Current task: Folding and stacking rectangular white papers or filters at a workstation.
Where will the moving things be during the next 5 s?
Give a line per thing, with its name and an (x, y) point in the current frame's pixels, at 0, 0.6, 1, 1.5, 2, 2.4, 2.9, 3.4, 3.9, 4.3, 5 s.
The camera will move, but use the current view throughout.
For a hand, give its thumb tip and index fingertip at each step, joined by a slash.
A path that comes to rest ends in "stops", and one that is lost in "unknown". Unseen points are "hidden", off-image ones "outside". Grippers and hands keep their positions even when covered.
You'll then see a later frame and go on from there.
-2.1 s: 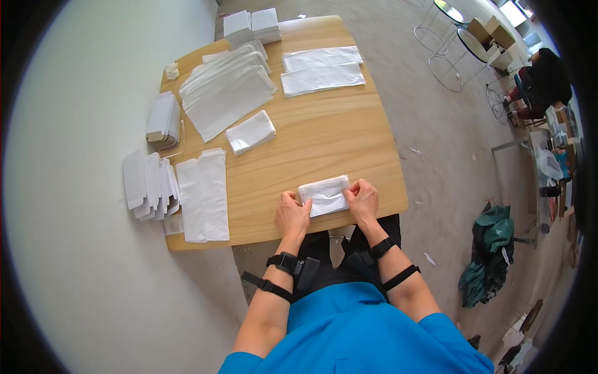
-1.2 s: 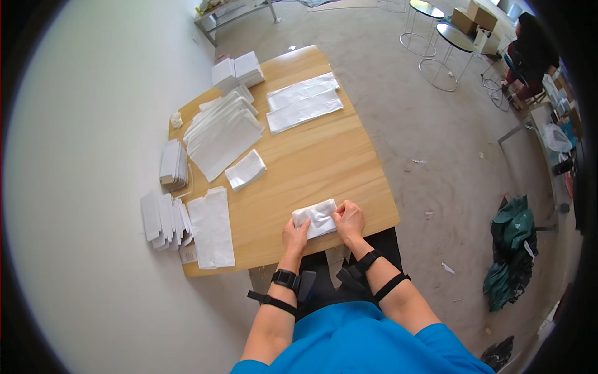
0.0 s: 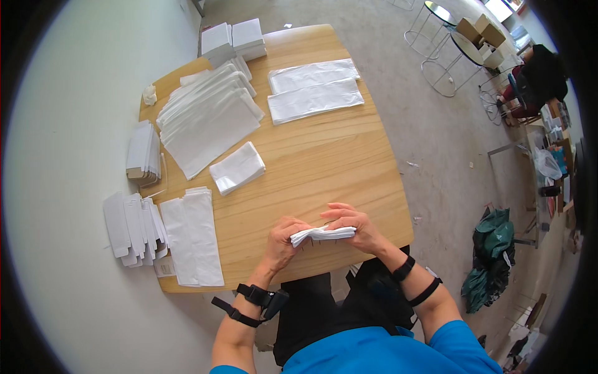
stack of folded white papers: (323, 234) (353, 303) outside outside outside outside outside outside outside outside outside
left hand: (309, 237)/(312, 229) (331, 318)/(315, 274) outside outside outside outside outside outside outside outside outside
right hand: (334, 238)/(329, 229) (368, 310)/(368, 297) outside outside/(442, 360) outside (416, 362)/(393, 369) outside outside outside outside outside/(379, 373)

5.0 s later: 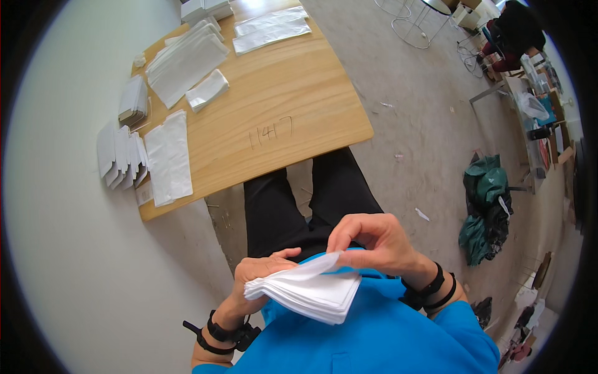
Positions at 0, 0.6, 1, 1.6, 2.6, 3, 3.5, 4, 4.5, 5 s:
stack of folded white papers: (306, 289) (287, 274) (286, 271) (327, 272) (313, 246) (313, 218) (293, 177) (299, 215) (296, 216) (302, 223)
left hand: (290, 286)/(300, 273) (261, 270)/(280, 264) (275, 270)/(282, 265) (314, 277)/(323, 254) (306, 256)/(308, 237) (283, 263)/(297, 223) (287, 178)/(298, 169) (298, 213)/(312, 207) (295, 219)/(311, 213) (301, 220)/(315, 215)
right hand: (341, 259)/(338, 252) (332, 263)/(321, 235) (331, 260)/(319, 233) (362, 254)/(359, 246) (338, 235)/(326, 227) (340, 217)/(331, 207) (322, 189)/(319, 174) (311, 199)/(302, 177) (311, 222)/(302, 206) (317, 209)/(314, 175)

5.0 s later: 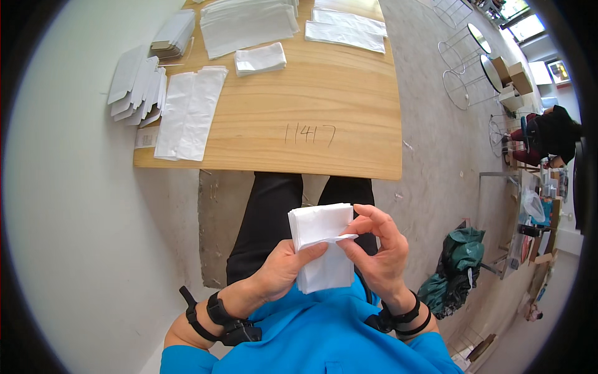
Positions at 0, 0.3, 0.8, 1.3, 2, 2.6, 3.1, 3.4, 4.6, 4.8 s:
stack of folded white papers: (322, 247) (323, 247) (322, 246) (323, 246) (336, 240) (324, 232) (321, 234) (319, 228) (306, 232) (303, 234)
left hand: (323, 244)/(331, 239) (323, 245)/(332, 241) (321, 238)/(333, 236) (322, 237)/(333, 240) (301, 236)/(285, 192) (323, 249)/(328, 243) (319, 263)/(322, 243) (296, 255)/(321, 237) (253, 248)/(301, 231) (255, 245)/(299, 232)
right hand: (343, 240)/(357, 209) (342, 244)/(356, 214) (334, 297)/(344, 267) (335, 279)/(329, 272) (350, 247)/(344, 232) (349, 236)/(353, 209) (350, 248)/(369, 231) (353, 254)/(371, 241) (341, 263)/(356, 249) (337, 267)/(349, 250)

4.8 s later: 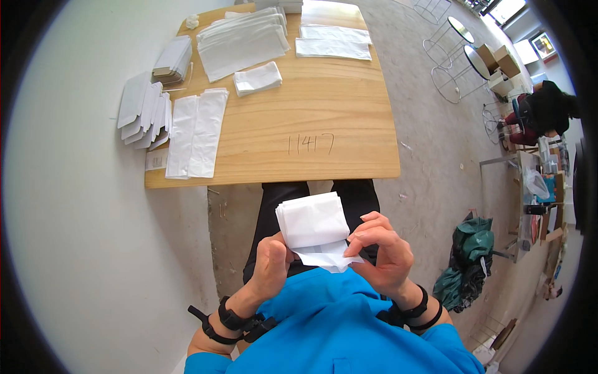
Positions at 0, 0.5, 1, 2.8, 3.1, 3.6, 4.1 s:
stack of folded white papers: (315, 229) (311, 234) (314, 228) (312, 231) (312, 231) (319, 228) (311, 215)
left hand: (272, 242)/(311, 230) (296, 229)/(313, 225) (303, 222)/(318, 221) (312, 251)/(318, 233) (310, 251)/(316, 233) (319, 261)/(323, 236) (316, 240)/(320, 223)
right hand: (349, 256)/(357, 236) (319, 284)/(324, 253) (326, 258)/(316, 256) (340, 230)/(336, 221) (340, 244)/(336, 230) (340, 229)/(338, 216) (342, 244)/(347, 204)

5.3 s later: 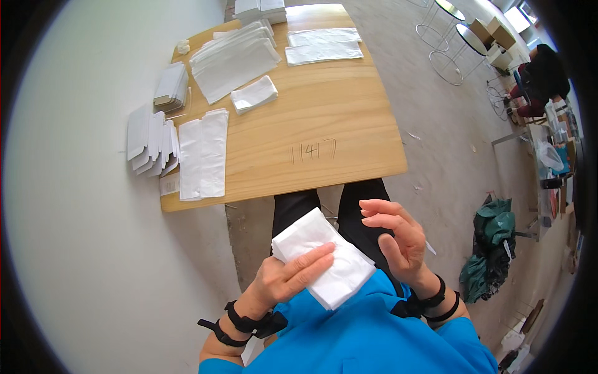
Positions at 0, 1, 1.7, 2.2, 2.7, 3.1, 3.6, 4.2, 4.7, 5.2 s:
stack of folded white papers: (322, 258) (320, 265) (324, 236) (345, 279) (347, 274) (338, 267) (339, 230) (325, 221) (323, 229) (321, 239)
left hand: (313, 267)/(327, 255) (323, 283)/(336, 276) (330, 262)/(333, 237) (334, 288)/(345, 280) (340, 308)/(339, 275) (291, 268)/(332, 251) (316, 215)/(342, 216) (328, 247)/(330, 233) (328, 263)/(328, 245) (312, 304)/(318, 247)
right hand: (375, 241)/(368, 221) (342, 256)/(344, 252) (387, 268)/(393, 221) (368, 311)/(395, 233) (391, 303)/(381, 240) (400, 245)/(377, 207) (356, 262)/(348, 277) (372, 215)/(372, 191) (361, 219)/(363, 207) (364, 238)/(370, 227)

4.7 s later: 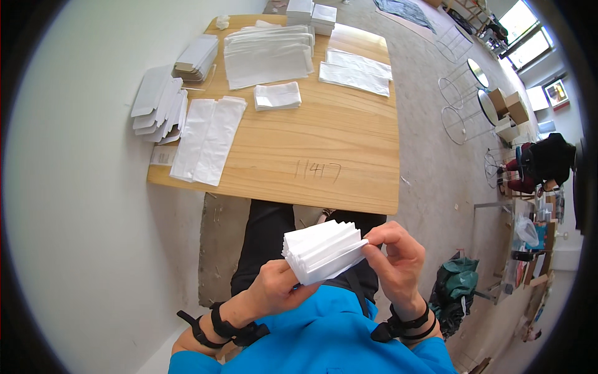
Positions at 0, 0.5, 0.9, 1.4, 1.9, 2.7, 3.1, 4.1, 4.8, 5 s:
stack of folded white papers: (323, 251) (322, 260) (323, 266) (315, 262) (314, 261) (314, 259) (316, 264) (314, 260) (312, 255) (312, 252)
left hand: (316, 282)/(322, 266) (302, 319)/(312, 265) (315, 289)/(317, 269) (309, 291)/(319, 274) (312, 290)/(312, 269) (309, 291)/(319, 274) (313, 315)/(314, 276) (315, 323)/(317, 279) (312, 283)/(315, 261) (313, 289)/(313, 260)
right hand: (362, 250)/(368, 241) (362, 268)/(373, 261) (379, 277)/(381, 255) (346, 274)/(358, 251) (361, 295)/(366, 275) (340, 283)/(347, 259) (348, 293)/(355, 281) (339, 288)/(350, 279) (343, 275)/(352, 246) (343, 274)/(352, 247)

